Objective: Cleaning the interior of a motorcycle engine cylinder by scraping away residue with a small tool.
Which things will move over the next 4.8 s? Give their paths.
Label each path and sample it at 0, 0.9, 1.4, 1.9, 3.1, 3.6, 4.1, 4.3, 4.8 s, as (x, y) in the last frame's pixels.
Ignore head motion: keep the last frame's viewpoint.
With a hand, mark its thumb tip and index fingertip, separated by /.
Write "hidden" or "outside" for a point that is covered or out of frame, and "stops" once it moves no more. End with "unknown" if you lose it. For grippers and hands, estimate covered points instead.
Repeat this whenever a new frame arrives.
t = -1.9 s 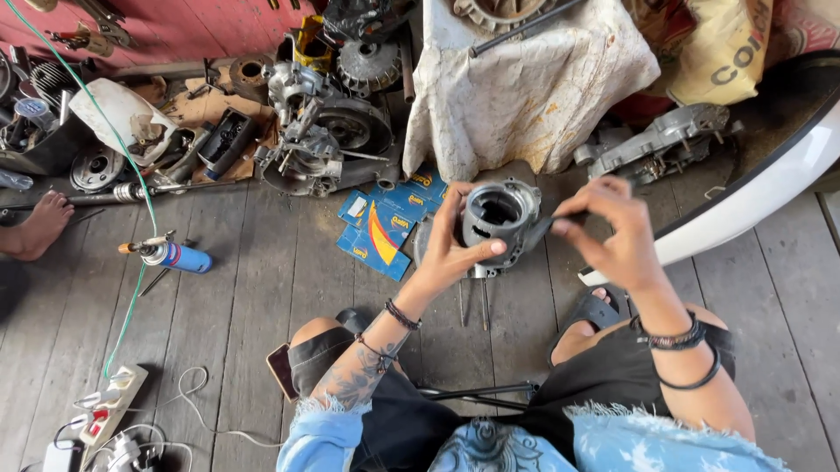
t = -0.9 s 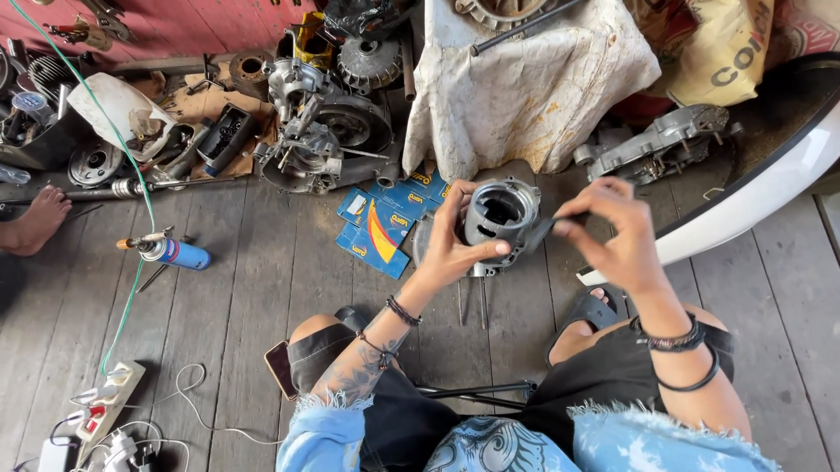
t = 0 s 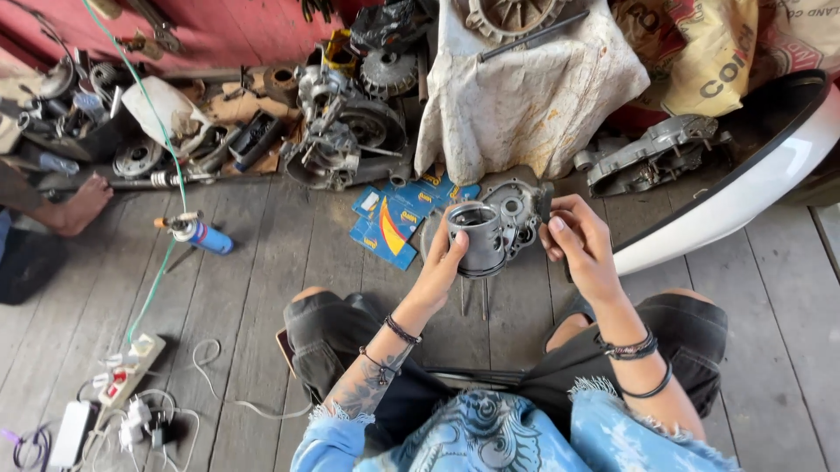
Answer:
grey metal engine piston: (478, 237) (485, 378) (488, 385) (494, 379) (513, 401) (508, 399) stops
dark flat scraping tool: (554, 229) (547, 408) (553, 402) (549, 402) (582, 411) (575, 410) (578, 409) (580, 409) (574, 412)
left hand: (460, 231)/(470, 202) (468, 367)/(483, 327) (472, 375)/(490, 336) (478, 372)/(491, 333) (515, 417)/(523, 362) (507, 412)/(516, 360) (507, 421)/(517, 360) (513, 425)/(519, 359) (504, 421)/(514, 359)
right hand: (554, 219)/(541, 215) (536, 405)/(535, 400) (541, 396)/(545, 398) (536, 402)/(538, 399) (567, 436)/(586, 403) (558, 439)/(576, 404) (559, 438)/(580, 400) (561, 432)/(584, 398) (553, 436)/(577, 401)

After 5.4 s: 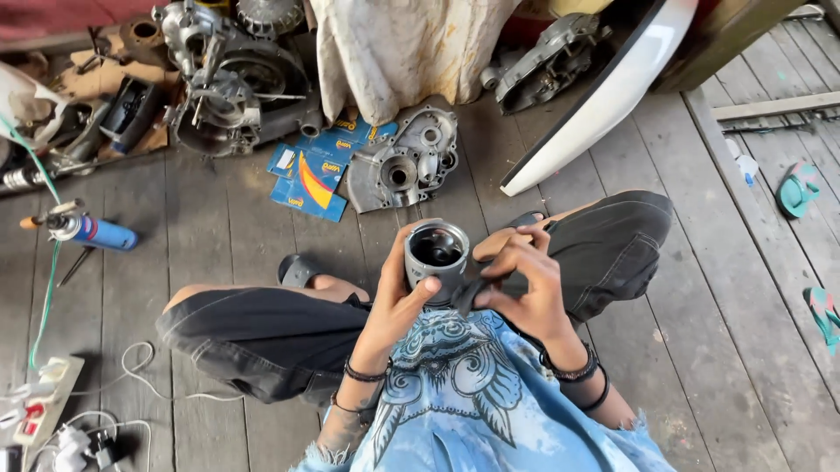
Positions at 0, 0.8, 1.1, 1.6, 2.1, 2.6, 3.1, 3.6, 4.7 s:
grey metal engine piston: (437, 260) (433, 264) (433, 261) (439, 263) (454, 267) (462, 271) (461, 267) (463, 258) (463, 270)
dark flat scraping tool: (491, 278) (502, 261) (501, 255) (499, 269) (517, 280) (517, 279) (515, 279) (510, 279) (526, 276)
left hand: (436, 276)/(437, 220) (437, 278)/(435, 224) (435, 275)/(434, 222) (441, 278)/(438, 223) (457, 286)/(460, 232) (456, 285)/(464, 231) (453, 272)/(464, 227) (441, 258)/(459, 219) (457, 280)/(457, 229)
right hand: (469, 307)/(486, 276) (483, 288)/(496, 258) (484, 277)/(500, 249) (479, 299)/(495, 270) (498, 304)/(515, 278) (502, 307)/(518, 281) (499, 311)/(512, 282) (489, 308)/(508, 278) (507, 302)/(520, 270)

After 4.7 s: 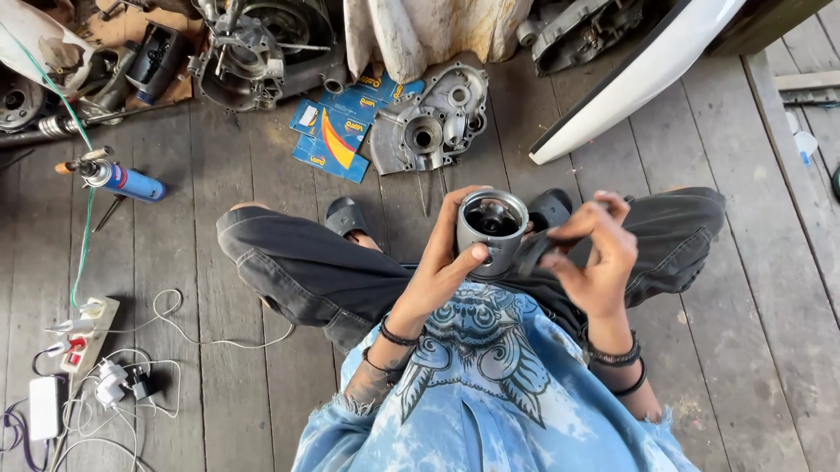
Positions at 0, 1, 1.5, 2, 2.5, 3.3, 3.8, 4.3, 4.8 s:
grey metal engine piston: (491, 232) (481, 231) (484, 230) (476, 232) (484, 235) (479, 244) (469, 241) stops
dark flat scraping tool: (556, 243) (539, 246) (545, 242) (522, 258) (545, 245) (556, 236) (531, 248) (522, 259) (531, 249)
left hand: (484, 242)/(487, 189) (485, 246)/(479, 189) (487, 240)/(485, 188) (475, 238)/(476, 189) (484, 240)/(486, 194) (482, 261)/(486, 200) (457, 248)/(470, 193) (454, 238)/(464, 190) (459, 239)/(471, 190)
right hand: (534, 268)/(550, 237) (519, 275)/(536, 242) (527, 267)/(543, 239) (501, 288)/(518, 257) (526, 268)/(543, 239) (535, 263)/(551, 236) (510, 272)/(533, 244) (501, 281)/(522, 255) (513, 272)/(532, 247)

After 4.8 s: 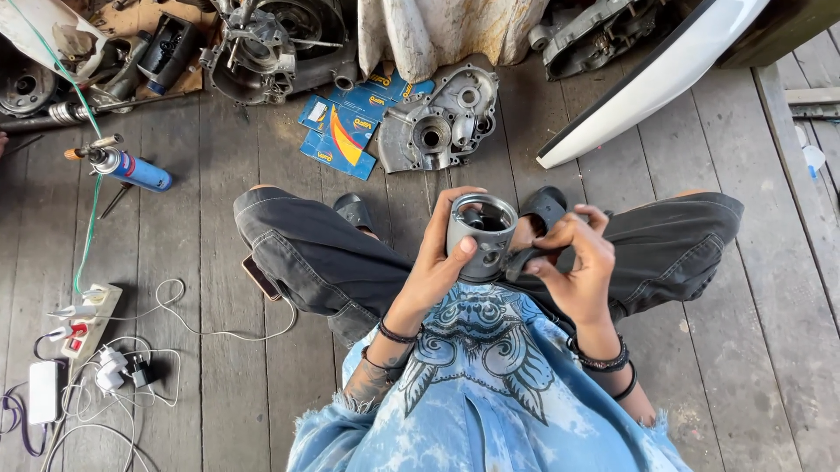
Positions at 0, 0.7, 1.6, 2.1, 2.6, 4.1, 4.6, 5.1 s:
dark flat scraping tool: (541, 250) (546, 249) (547, 250) (559, 243) (562, 242) (570, 239) (571, 241) (559, 236)
left hand: (472, 236)/(484, 188) (476, 237)/(488, 200) (472, 233)/(490, 195) (489, 251)/(485, 196) (487, 251)/(487, 195) (507, 279)/(478, 199) (517, 289)/(481, 209) (501, 247)/(486, 224)
right hand: (522, 272)/(542, 248) (528, 275)/(545, 246) (526, 276)/(545, 248) (538, 264)/(559, 240) (546, 258)/(561, 239) (553, 259)/(568, 237) (559, 260)/(571, 233) (541, 251)/(562, 231)

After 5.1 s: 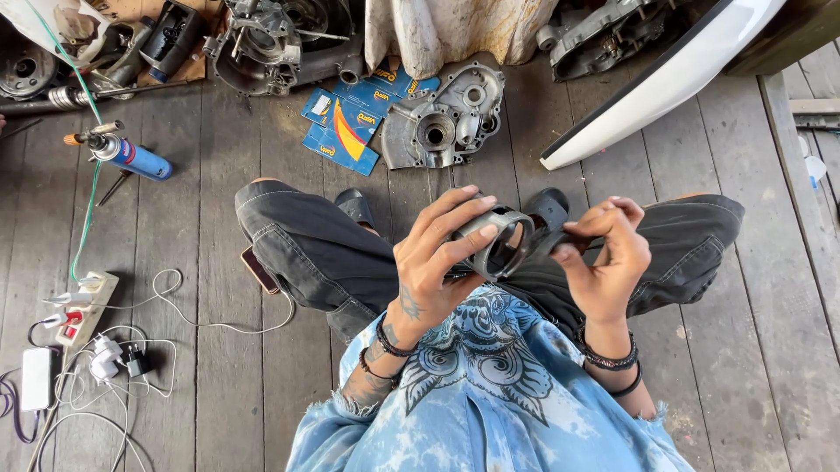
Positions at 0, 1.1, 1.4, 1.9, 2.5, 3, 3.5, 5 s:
grey metal engine piston: (491, 243) (493, 248) (499, 242) (493, 224) (487, 223) (486, 217) (506, 223) (502, 219)
dark flat scraping tool: (567, 239) (600, 227) (574, 221) (579, 269) (567, 249) (564, 250) (563, 251) (573, 250)
left hand: (511, 249)/(497, 225) (519, 271)/(509, 220) (525, 254)/(513, 205) (515, 238)/(519, 230) (508, 237)/(519, 224) (509, 231)/(520, 219) (526, 242)/(540, 229) (519, 237)/(533, 224)
right hand: (550, 253)/(570, 234) (531, 244)/(564, 230) (576, 209)/(572, 210) (528, 257)/(542, 256) (525, 245)/(529, 243) (537, 249)/(534, 248) (535, 241)/(541, 249) (541, 247)/(545, 254)

